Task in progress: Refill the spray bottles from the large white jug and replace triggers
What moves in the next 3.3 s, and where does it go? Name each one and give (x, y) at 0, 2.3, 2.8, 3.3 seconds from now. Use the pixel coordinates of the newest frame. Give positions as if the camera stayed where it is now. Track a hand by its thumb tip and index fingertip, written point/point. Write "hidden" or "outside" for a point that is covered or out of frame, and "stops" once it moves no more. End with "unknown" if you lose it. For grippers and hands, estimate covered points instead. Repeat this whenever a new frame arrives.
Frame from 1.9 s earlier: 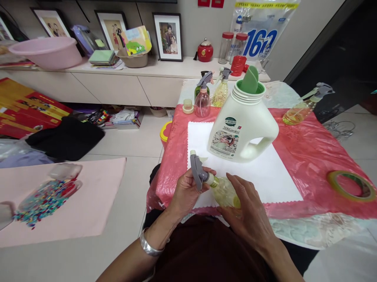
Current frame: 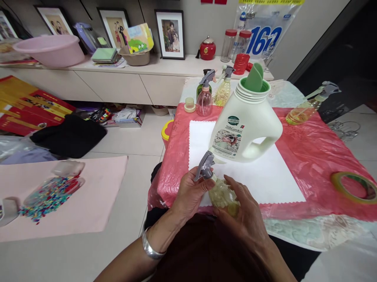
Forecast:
gray spray trigger: (205, 166) (242, 172) hidden hidden
left hand: (216, 182)/(210, 172) (227, 217)/(230, 176) (223, 202)/(223, 172) (196, 173)/(203, 168)

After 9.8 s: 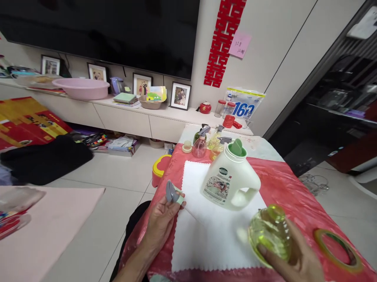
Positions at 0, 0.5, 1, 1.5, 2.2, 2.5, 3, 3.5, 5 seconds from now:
ribbed conical yellow spray bottle: hidden (279, 166) (265, 152) (264, 147) (268, 139) (272, 136) (281, 125) (295, 174) (207, 244)
gray spray trigger with green collar: (173, 193) (173, 195) (173, 195) (173, 195) (173, 196) (173, 196) (172, 196) (163, 191) (183, 211)
left hand: (180, 201)/(179, 196) (180, 202)/(180, 197) (178, 203)/(180, 197) (178, 203)/(180, 197) (178, 203)/(180, 198) (178, 203)/(180, 198) (178, 203)/(179, 197) (168, 196)/(167, 195) (191, 228)/(191, 213)

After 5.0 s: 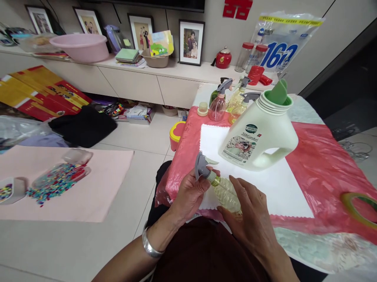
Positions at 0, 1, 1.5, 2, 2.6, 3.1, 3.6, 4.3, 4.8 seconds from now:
ribbed conical yellow spray bottle: (227, 195) (225, 200) (224, 200) (223, 201) (221, 202) (220, 203) (220, 203) (220, 202) (227, 194)
gray spray trigger with green collar: (203, 168) (209, 165) (210, 165) (211, 166) (211, 167) (211, 171) (208, 166) (208, 166) (219, 159)
right hand: (224, 202)/(231, 178) (220, 207)/(227, 181) (219, 207)/(224, 183) (218, 208)/(224, 183) (217, 210)/(219, 184) (216, 211)/(218, 184) (216, 213)/(217, 182) (216, 212)/(216, 182) (221, 201)/(232, 179)

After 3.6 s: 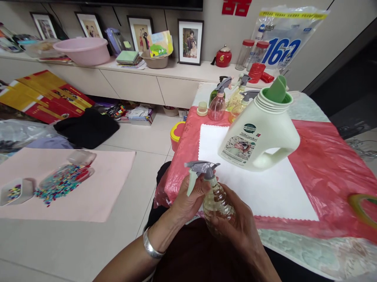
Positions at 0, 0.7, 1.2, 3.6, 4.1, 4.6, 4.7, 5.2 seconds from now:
ribbed conical yellow spray bottle: (218, 205) (218, 204) (226, 196) (219, 120) stops
gray spray trigger with green collar: (202, 168) (203, 168) (216, 160) (221, 95) (225, 97) stops
large white jug with green spout: (259, 133) (259, 133) (259, 133) (259, 133) (259, 133) (259, 133) (259, 133) (261, 141)
left hand: (212, 184)/(213, 174) (211, 183)/(212, 172) (211, 179)/(205, 175) (226, 128)/(218, 112) (224, 133)/(214, 116) (209, 167)/(208, 152) (209, 171)/(208, 157) (209, 171)/(210, 160)
right hand: (214, 216)/(215, 184) (214, 215)/(215, 184) (220, 203)/(232, 180) unknown

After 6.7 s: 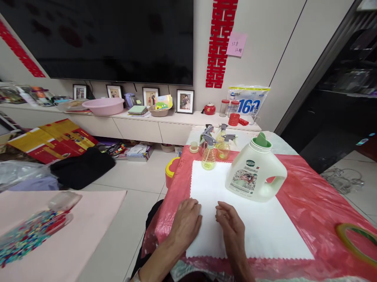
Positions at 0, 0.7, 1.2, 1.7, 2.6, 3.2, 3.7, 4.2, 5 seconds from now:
left hand: (197, 214)/(203, 209) (192, 202)/(193, 228) (193, 202)/(192, 229) (192, 203)/(192, 230) (193, 203)/(192, 230) (193, 203)/(193, 230) (195, 201)/(197, 227) (203, 173)/(196, 162) unknown
right hand: (219, 210)/(219, 204) (219, 212)/(220, 234) (218, 211)/(218, 233) (218, 211)/(217, 233) (217, 210)/(217, 232) (217, 210)/(218, 232) (229, 206)/(225, 220) (244, 204)/(236, 212) (243, 203)/(237, 213)

